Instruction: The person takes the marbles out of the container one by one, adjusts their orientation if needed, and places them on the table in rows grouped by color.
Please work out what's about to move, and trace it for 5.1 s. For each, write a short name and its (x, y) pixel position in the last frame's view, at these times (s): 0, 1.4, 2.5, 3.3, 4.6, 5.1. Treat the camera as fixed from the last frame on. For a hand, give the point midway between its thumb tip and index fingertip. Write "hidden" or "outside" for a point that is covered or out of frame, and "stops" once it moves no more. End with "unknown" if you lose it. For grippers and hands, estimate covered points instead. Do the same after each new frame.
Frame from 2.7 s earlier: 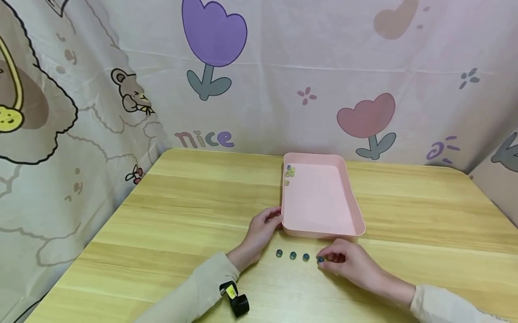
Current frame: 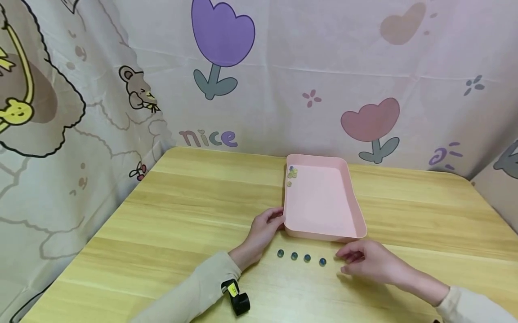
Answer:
right hand: (335, 267) (330, 190) (308, 162) (296, 161) (290, 165) (288, 167)

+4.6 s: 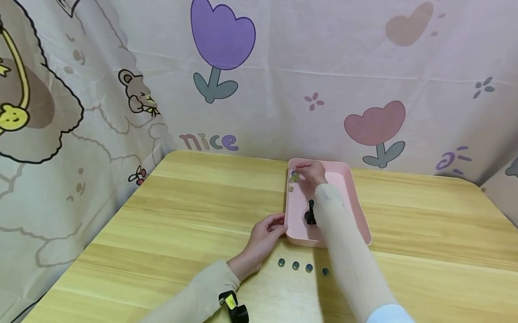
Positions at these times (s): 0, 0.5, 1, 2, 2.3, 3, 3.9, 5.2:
blue glass marble: (293, 173) (293, 173) (293, 174) hidden hidden hidden (305, 166) (316, 189)
right hand: (292, 169) (290, 171) (290, 173) (291, 169) (292, 168) (298, 162) (299, 166) (311, 192)

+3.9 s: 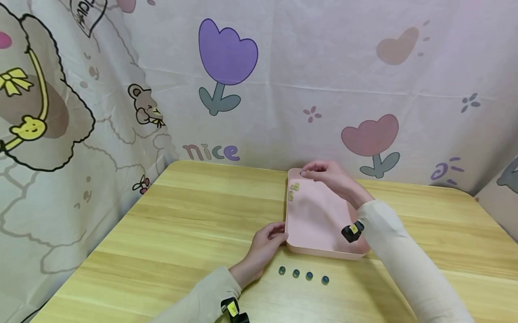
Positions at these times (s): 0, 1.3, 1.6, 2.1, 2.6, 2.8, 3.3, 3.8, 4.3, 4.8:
blue glass marble: (303, 173) (314, 195) (314, 198) (314, 205) (314, 210) (315, 216) (326, 224) (327, 231) (328, 240) (334, 244)
right hand: (299, 174) (310, 198) (310, 201) (310, 207) (311, 214) (311, 218) (322, 228) (323, 234) (325, 243) (331, 248)

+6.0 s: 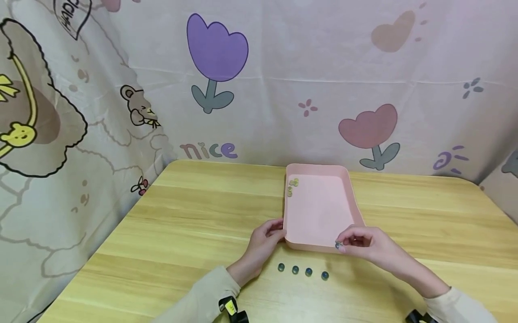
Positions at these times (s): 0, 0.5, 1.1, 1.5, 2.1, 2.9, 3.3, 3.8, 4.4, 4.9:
blue glass marble: (338, 245) (341, 253) (344, 276) (345, 274) (341, 275) stops
right hand: (335, 248) (339, 257) (343, 282) (343, 281) (338, 282) (336, 281) (336, 279) (335, 278) (345, 280) (355, 270)

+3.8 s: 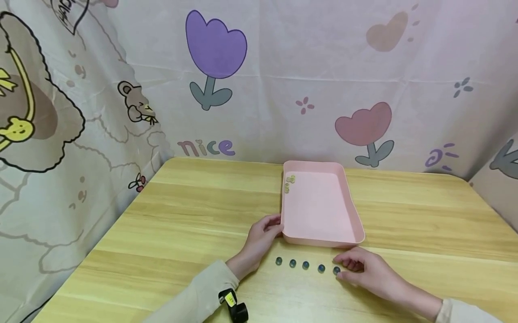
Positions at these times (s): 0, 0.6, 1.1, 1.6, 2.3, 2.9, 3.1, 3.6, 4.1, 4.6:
right hand: (331, 271) (341, 273) (351, 263) (342, 228) (322, 190) (301, 176) (298, 177) (287, 180) (284, 187) (283, 186)

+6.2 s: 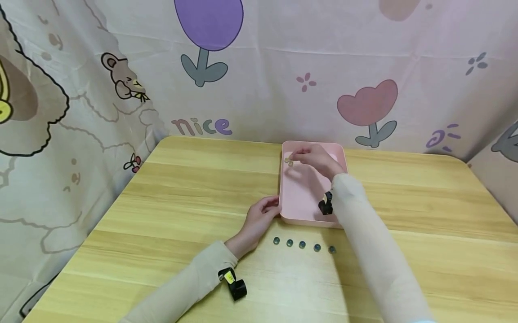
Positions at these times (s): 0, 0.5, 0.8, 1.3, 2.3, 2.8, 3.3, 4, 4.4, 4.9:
yellow glass marble: (292, 164) (301, 157) (306, 153) (308, 166) (316, 180) (317, 185) (314, 190) (307, 203) (307, 207) (305, 215)
right hand: (288, 158) (301, 150) (303, 153) (304, 167) (313, 182) (313, 187) (310, 192) (302, 206) (303, 210) (301, 220)

